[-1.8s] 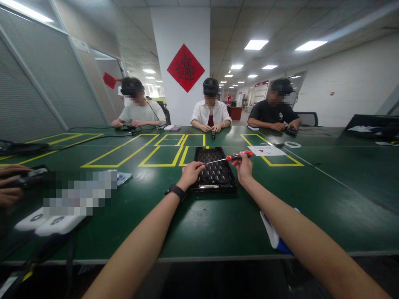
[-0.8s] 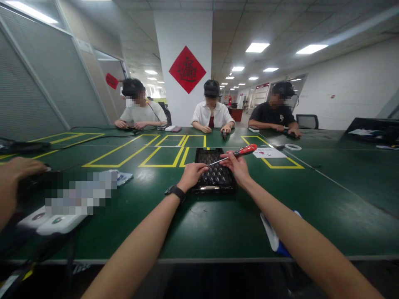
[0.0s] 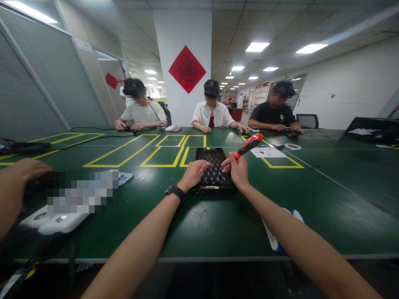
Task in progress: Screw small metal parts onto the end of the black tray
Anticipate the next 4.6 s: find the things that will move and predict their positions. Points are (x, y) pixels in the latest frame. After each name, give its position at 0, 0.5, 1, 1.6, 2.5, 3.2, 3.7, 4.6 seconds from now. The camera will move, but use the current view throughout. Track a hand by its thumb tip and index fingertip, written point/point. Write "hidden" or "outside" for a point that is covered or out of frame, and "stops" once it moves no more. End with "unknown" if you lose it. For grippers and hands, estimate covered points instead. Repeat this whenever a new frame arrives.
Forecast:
red and black screwdriver: (240, 153) (232, 156) (229, 158) (229, 158) (231, 157) stops
left hand: (210, 164)/(213, 168) (215, 168)/(216, 182) (216, 169)/(218, 183) (217, 170)/(218, 183) (216, 170)/(217, 183) (216, 170)/(217, 183) (216, 168)/(218, 184) (223, 179)/(218, 177)
right hand: (231, 154)/(228, 159) (224, 160)/(224, 165) (222, 162)/(222, 166) (222, 162)/(222, 166) (224, 161)/(224, 165) (227, 159)/(227, 164) stops

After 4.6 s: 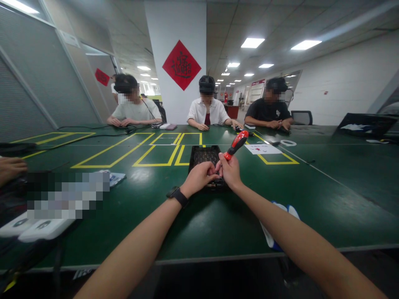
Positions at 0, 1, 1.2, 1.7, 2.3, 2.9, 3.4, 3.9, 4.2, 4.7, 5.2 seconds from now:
red and black screwdriver: (229, 154) (218, 149) (217, 149) (216, 149) (216, 152) (214, 151) (216, 151) stops
right hand: (222, 154)/(220, 162) (218, 157)/(211, 157) (217, 157)/(212, 158) (215, 159)/(211, 157) (212, 161)/(218, 161) (213, 161)/(213, 159) (214, 160)/(218, 161) (216, 158)/(211, 154) (215, 159)/(215, 157) (215, 158)/(211, 156) (215, 160)/(216, 158)

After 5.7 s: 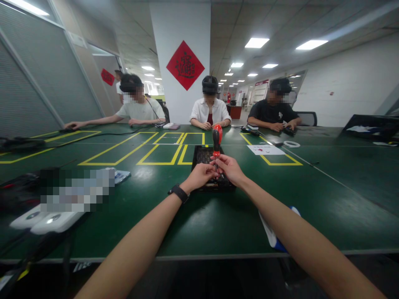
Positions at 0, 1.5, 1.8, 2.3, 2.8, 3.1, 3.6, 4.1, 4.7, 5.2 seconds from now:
red and black screwdriver: (216, 151) (218, 150) (221, 149) (223, 149) (220, 152) (223, 150) stops
left hand: (218, 174)/(218, 176) (219, 175)/(216, 175) (219, 175)/(219, 175) (222, 176)/(217, 175) (219, 174)/(219, 173) (220, 174)/(218, 175) (219, 174)/(222, 168) (220, 175)/(220, 167) (220, 176)/(220, 169) (220, 174)/(222, 171)
right hand: (217, 159)/(212, 158) (219, 158)/(215, 157) (223, 155)/(216, 152) (222, 156)/(219, 153) (225, 153)/(218, 151) stops

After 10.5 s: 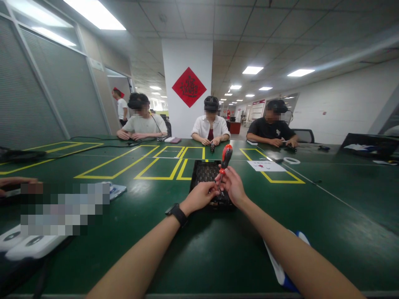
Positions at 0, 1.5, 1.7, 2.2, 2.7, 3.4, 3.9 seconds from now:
red and black screwdriver: (223, 168) (216, 157) (182, 156) (186, 177) stops
left hand: (219, 193)/(218, 194) (207, 172)/(206, 177) (182, 171)/(182, 176) (181, 184)/(180, 188) stops
right hand: (226, 170)/(221, 168) (233, 163)/(225, 159) (243, 169)/(239, 168) (226, 180)/(226, 182) (224, 175)/(226, 178) (227, 180)/(227, 179) (271, 206)/(268, 201)

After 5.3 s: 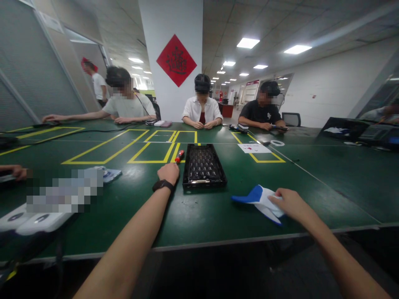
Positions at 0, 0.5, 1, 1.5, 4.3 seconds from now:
red and black screwdriver: (178, 159) (178, 159) (182, 160) (190, 161) (189, 162)
black tray: (204, 166) (204, 166) (207, 164) (285, 173) (300, 182)
blue and white work glove: (264, 201) (262, 213) stops
left hand: (177, 165)/(174, 170) (176, 165)/(174, 170) (181, 167)/(179, 172) (191, 169)/(186, 176) (189, 168)/(185, 176)
right hand: (271, 198)/(277, 204) (255, 202)/(254, 198) (219, 158)/(221, 156) (304, 165)/(303, 171) (317, 194)/(319, 197)

